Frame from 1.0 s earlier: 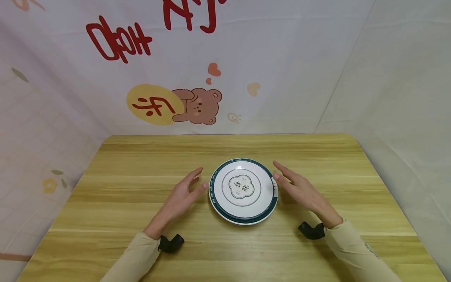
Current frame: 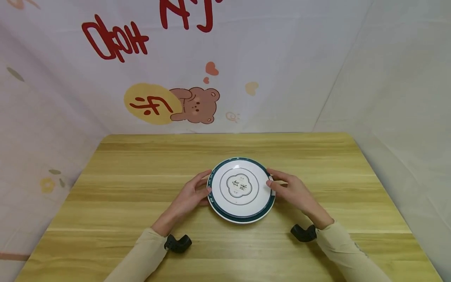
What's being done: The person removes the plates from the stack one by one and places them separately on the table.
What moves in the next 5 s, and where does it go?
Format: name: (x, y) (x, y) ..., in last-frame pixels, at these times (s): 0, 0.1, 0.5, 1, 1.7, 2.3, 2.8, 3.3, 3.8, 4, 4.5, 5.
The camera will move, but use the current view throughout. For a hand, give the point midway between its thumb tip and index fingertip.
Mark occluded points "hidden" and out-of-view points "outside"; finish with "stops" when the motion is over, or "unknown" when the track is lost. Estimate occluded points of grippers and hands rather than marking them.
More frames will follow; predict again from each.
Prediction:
white plate with flower emblem: (240, 186) (240, 186) (240, 185) (242, 187) (242, 187) (243, 188) (245, 190) (245, 190) (247, 190) (247, 190) stops
right hand: (268, 178) (268, 178) (268, 179) (269, 179) (270, 180) (270, 181) (270, 181) (272, 181) (273, 181) (274, 183) (278, 184) (279, 184)

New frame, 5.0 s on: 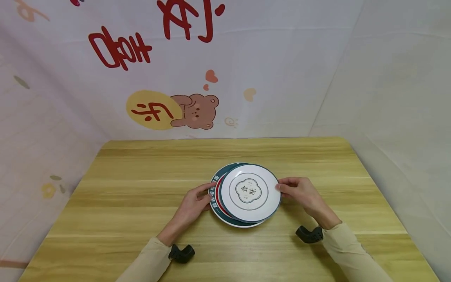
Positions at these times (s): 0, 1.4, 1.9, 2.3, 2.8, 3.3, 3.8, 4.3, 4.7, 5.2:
white plate with flower emblem: (250, 192) (280, 178) (293, 174) (304, 172) (316, 169) (320, 171) (321, 172) (320, 172) stops
right hand: (277, 186) (310, 173) (322, 169) (332, 165) (342, 162) (344, 164) (345, 165) (344, 166) (343, 164) (346, 163)

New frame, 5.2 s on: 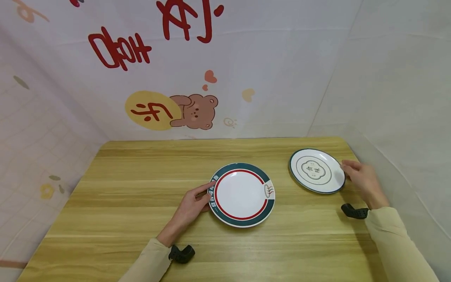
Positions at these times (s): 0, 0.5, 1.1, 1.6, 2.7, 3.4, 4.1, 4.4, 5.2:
large teal-rimmed plate with red ring: (241, 195) (241, 195) (241, 195) (241, 195) (241, 195) (244, 195) (246, 195) (246, 197) (254, 199)
right hand: (345, 163) (340, 164) (313, 171) (290, 180) (269, 183) (272, 184) (275, 186) (275, 187) (285, 189)

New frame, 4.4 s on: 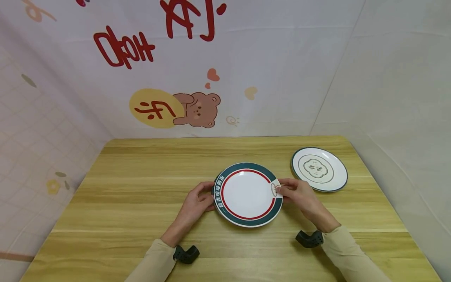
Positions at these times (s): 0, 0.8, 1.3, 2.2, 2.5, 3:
large teal-rimmed plate with red ring: (248, 195) (255, 197) (265, 197) (288, 202) (296, 205) (309, 208)
right hand: (277, 186) (286, 187) (296, 188) (320, 191) (327, 193) (340, 195)

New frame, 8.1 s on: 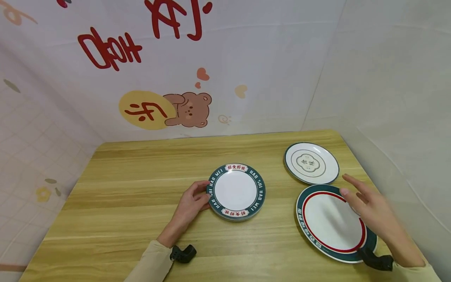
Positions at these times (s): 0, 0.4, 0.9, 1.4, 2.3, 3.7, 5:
right hand: (345, 184) (318, 180) (288, 178) (267, 178) (261, 180) (264, 187) (261, 189)

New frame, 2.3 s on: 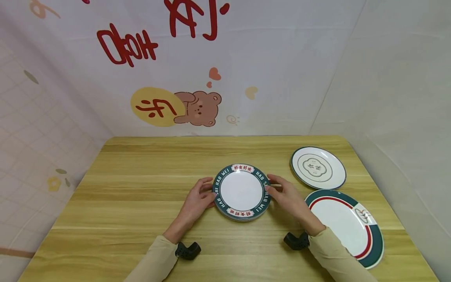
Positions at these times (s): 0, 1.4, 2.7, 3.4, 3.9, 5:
small plate with lettered teal rim: (242, 191) (242, 192) (240, 193) (240, 196) (248, 193) (259, 172)
right hand: (268, 181) (270, 189) (267, 190) (267, 191) (276, 186) (287, 166)

